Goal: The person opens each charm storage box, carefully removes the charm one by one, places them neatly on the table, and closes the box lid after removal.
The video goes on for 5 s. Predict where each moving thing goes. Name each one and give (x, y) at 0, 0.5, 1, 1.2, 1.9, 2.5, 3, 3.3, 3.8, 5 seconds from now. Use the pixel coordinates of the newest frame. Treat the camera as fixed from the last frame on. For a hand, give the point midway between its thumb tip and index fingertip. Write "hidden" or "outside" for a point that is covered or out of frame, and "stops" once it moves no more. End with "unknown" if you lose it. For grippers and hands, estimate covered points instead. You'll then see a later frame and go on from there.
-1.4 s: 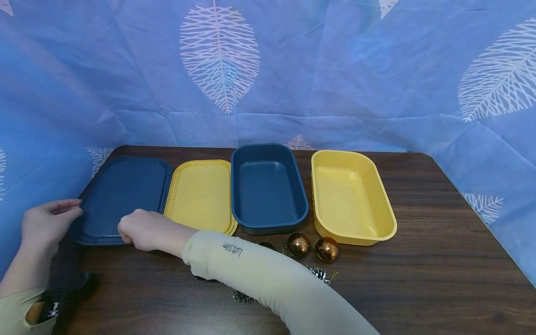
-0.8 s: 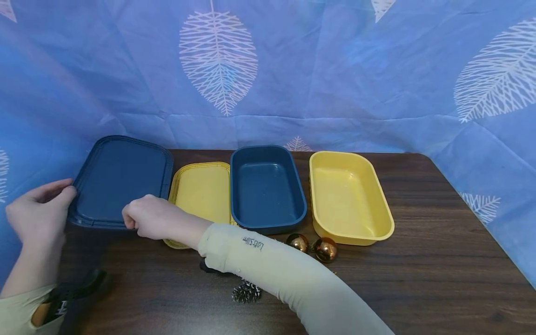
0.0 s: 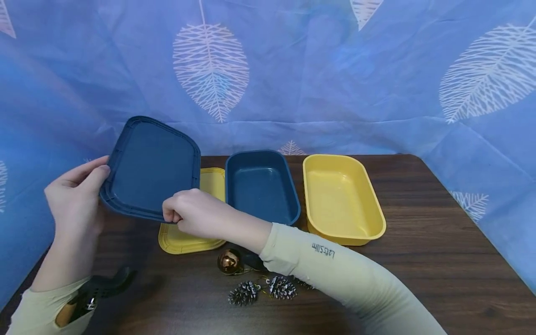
dark blue plastic box lid: (152, 168) (169, 165) (181, 164) (185, 164) (212, 165) (252, 150) (256, 177) (259, 181) (260, 183) (264, 190)
left hand: (113, 159) (137, 151) (152, 148) (159, 148) (201, 145) (261, 156) (297, 182) (304, 192) (310, 194) (236, 188)
right hand: (184, 221) (212, 217) (270, 210) (284, 209) (295, 208) (296, 207) (301, 187) (305, 176) stops

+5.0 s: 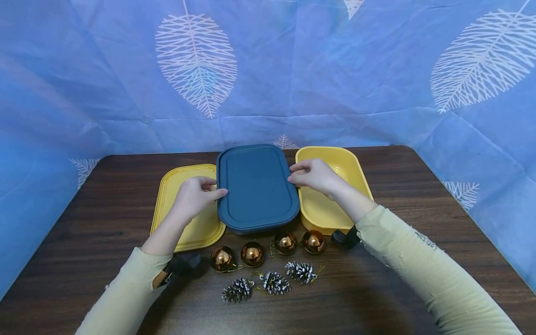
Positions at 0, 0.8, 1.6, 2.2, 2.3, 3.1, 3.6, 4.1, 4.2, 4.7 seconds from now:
left hand: (227, 186) (227, 181) (227, 181) (225, 176) (225, 176) (227, 177) (226, 177) (187, 185) (177, 190) (160, 205)
right hand: (295, 174) (293, 174) (290, 172) (289, 172) (289, 172) (289, 179) (293, 178) (342, 191) (353, 195) (370, 207)

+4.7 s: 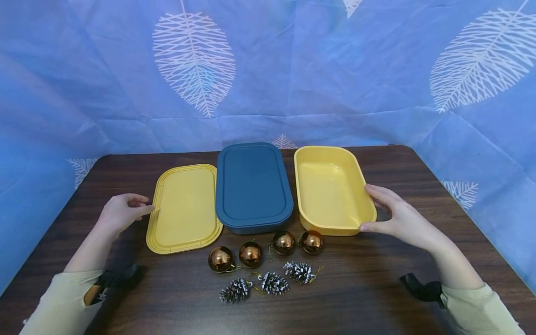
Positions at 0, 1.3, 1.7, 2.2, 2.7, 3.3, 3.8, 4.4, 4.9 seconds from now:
yellow plastic box lid: (185, 207) (180, 203) (182, 197) (174, 192) (173, 164) (221, 156) (266, 161) (296, 164) (317, 170)
left hand: (158, 205) (156, 196) (160, 185) (160, 165) (153, 137) (208, 124) (260, 129) (301, 131) (329, 133)

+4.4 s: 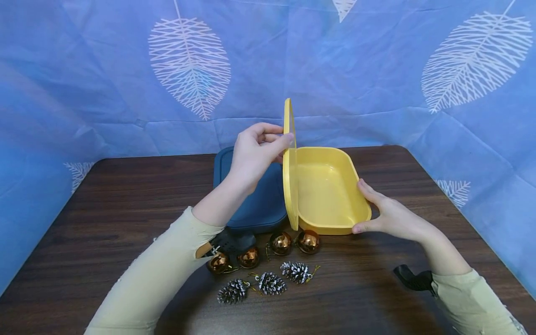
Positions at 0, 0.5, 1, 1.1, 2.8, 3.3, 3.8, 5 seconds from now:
yellow plastic box lid: (291, 165) (311, 171) (326, 177) (327, 176) (337, 181) (330, 186) stops
left hand: (295, 133) (322, 134) (344, 139) (346, 139) (323, 181) (313, 196) (315, 197) (319, 193)
right hand: (361, 203) (354, 170) (347, 162) (347, 162) unknown

